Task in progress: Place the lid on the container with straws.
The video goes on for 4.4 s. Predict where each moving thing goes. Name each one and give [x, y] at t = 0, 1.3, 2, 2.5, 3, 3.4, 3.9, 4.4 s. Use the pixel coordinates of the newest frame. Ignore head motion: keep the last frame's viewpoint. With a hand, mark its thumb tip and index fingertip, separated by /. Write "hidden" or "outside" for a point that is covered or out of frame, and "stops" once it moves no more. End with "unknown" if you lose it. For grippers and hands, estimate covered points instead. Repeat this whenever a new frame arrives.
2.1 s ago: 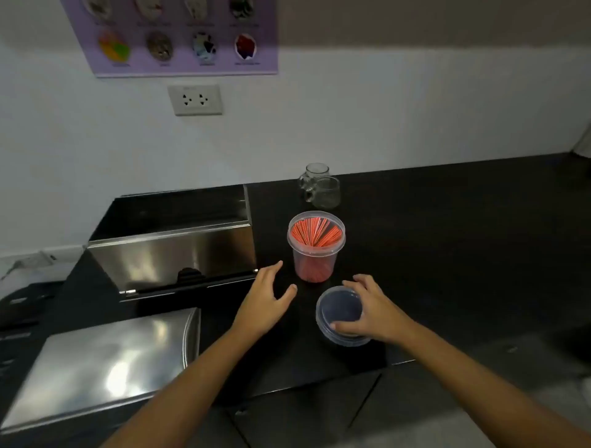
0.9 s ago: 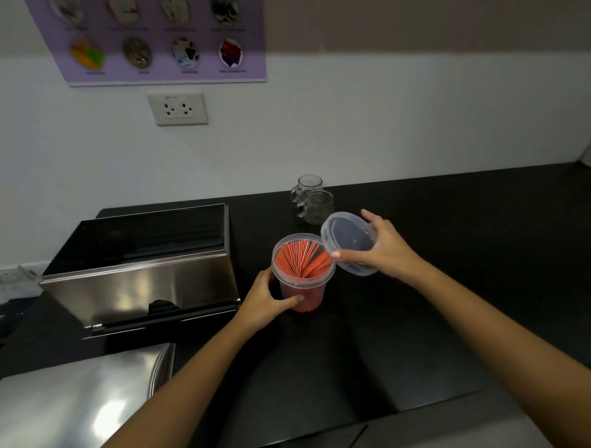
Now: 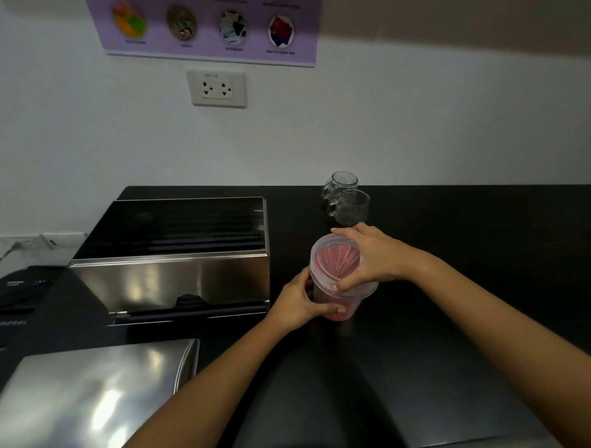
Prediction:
right hand: [332, 291]/[328, 227] [330, 292]/[321, 232] [326, 287]/[320, 233] [313, 282]/[330, 236] [313, 280]/[324, 238] [302, 260]/[347, 237] [344, 296]/[321, 236] [326, 285]/[333, 233]

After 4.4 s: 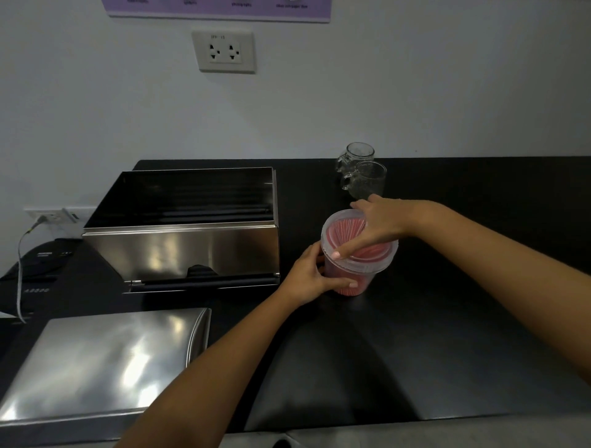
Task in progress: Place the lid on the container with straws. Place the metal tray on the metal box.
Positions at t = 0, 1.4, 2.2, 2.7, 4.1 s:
left hand: [353, 283]/[336, 241] [355, 284]/[338, 243] [316, 317]/[307, 290] [250, 340]/[249, 310] [65, 364]/[48, 349]
right hand: [336, 257]/[345, 206] [336, 263]/[352, 207] [345, 261]/[349, 206] [287, 293]/[293, 250] [173, 346]/[213, 322]

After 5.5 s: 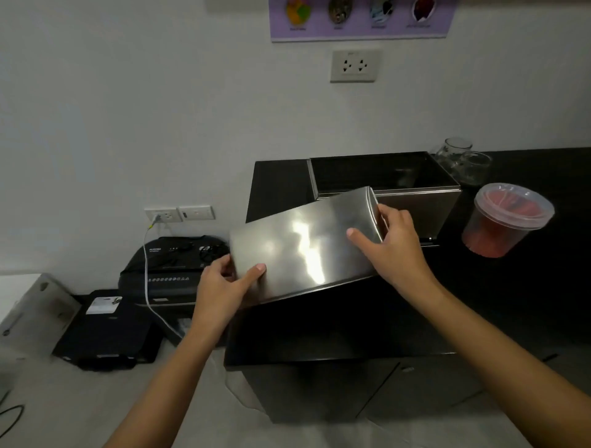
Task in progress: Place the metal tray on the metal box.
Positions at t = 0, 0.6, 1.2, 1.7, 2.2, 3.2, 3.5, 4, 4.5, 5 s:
shiny metal tray: [307, 247] [368, 184] [377, 168] [380, 164] [383, 168] [378, 175] [379, 173] [377, 173] [375, 177] [372, 182]
left hand: [261, 265]/[237, 251] [321, 188]/[297, 184] [333, 169]/[306, 171] [338, 162]/[314, 168] [340, 165]/[318, 173] [310, 170]/[309, 171] [304, 188]/[314, 177] [302, 191]/[316, 182] [303, 170]/[310, 167] [301, 163]/[308, 164]
right hand: [349, 227]/[374, 198] [417, 160]/[434, 143] [413, 147]/[419, 141] [417, 145]/[427, 137] [421, 148]/[429, 140] [448, 159]/[437, 165] [457, 183]/[443, 183] [454, 184]/[443, 177] [439, 159]/[428, 158] [427, 152]/[423, 153]

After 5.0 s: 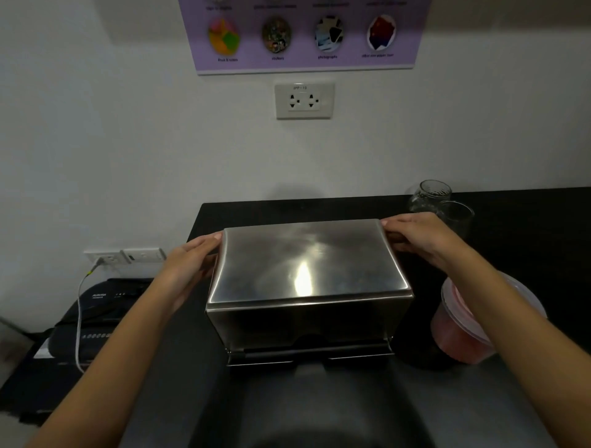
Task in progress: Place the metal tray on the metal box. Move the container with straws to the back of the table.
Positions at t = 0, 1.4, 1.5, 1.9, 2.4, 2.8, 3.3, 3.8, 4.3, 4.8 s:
clear round plastic lid: [499, 303] [499, 303] [499, 303] [499, 303] [499, 303] [499, 303] [476, 299] [464, 282] [442, 251] [416, 229]
clear container with red straws: [473, 328] [473, 328] [473, 328] [473, 328] [473, 328] [473, 328] [472, 319] [460, 300] [440, 269] [415, 246]
left hand: [218, 234]/[228, 234] [281, 194]/[287, 185] [302, 196]/[310, 188] [344, 200]/[353, 192] [459, 244]/[464, 227] [517, 354]/[450, 285] [501, 355]/[448, 296] [471, 323]/[437, 280] [451, 287]/[417, 253] [430, 259]/[394, 235]
right hand: [380, 223]/[375, 225] [438, 235]/[428, 224] [448, 237]/[438, 226] [474, 217]/[464, 205] [534, 234]/[531, 225] [552, 291]/[549, 276] [502, 360]/[484, 309] [482, 335]/[472, 282] [461, 297]/[451, 254] [438, 267]/[432, 238]

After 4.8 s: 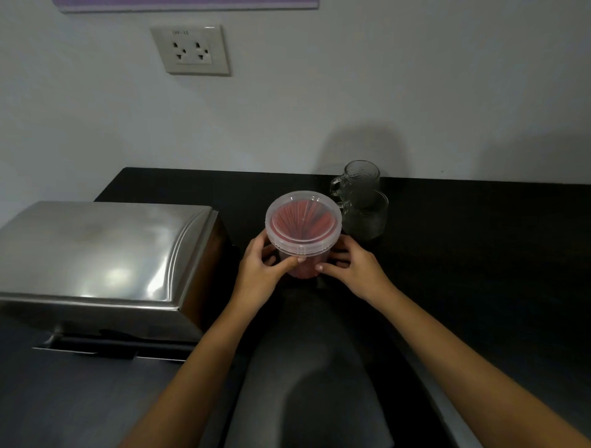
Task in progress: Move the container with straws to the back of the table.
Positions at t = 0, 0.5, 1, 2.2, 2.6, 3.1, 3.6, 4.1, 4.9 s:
clear round plastic lid: [303, 220] [302, 206] [296, 190] [304, 163] [304, 162] [307, 153] stops
clear container with red straws: [303, 239] [302, 226] [298, 209] [304, 183] [304, 181] [307, 172] stops
left hand: [302, 257]/[278, 224] [302, 239]/[278, 211] [305, 219]/[273, 196] [311, 188]/[285, 170] [309, 188]/[282, 170] [313, 177]/[288, 160] [311, 176]/[289, 163] [312, 192]/[290, 180] [300, 215]/[300, 182]
right hand: [316, 267]/[327, 232] [346, 252]/[355, 229] [392, 226]/[393, 209] [391, 242]/[402, 221] [390, 239]/[400, 216] [390, 239]/[400, 216] [390, 238]/[400, 216] [398, 239]/[407, 228] [371, 245]/[381, 221]

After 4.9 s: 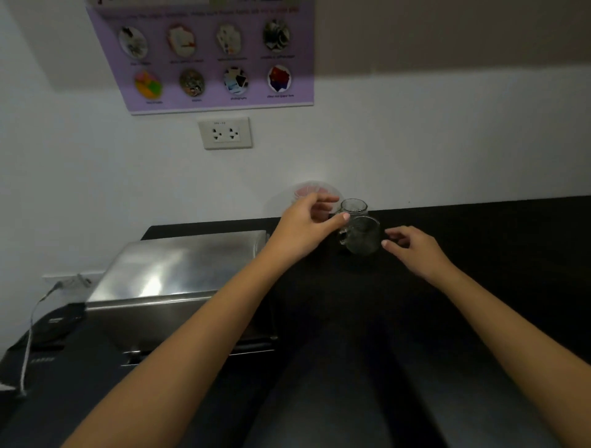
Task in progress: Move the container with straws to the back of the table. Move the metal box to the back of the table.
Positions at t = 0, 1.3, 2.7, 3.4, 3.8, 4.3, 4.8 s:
shiny metal tray: [175, 270] [204, 264] [221, 213] [228, 199] [231, 194] stops
stainless steel box: [171, 321] [202, 314] [221, 251] [228, 235] [232, 227] stops
left hand: [347, 213]/[340, 198] [144, 334]/[132, 285] [180, 253]/[178, 239] [190, 236]/[188, 224] [194, 227]/[192, 218] [197, 225]/[194, 217] [199, 224]/[190, 212]
right hand: [381, 243]/[383, 228] [230, 322]/[278, 260] [243, 251]/[273, 210] [250, 235]/[279, 199] [255, 229]/[282, 198] [256, 227]/[283, 195] [256, 225]/[282, 191]

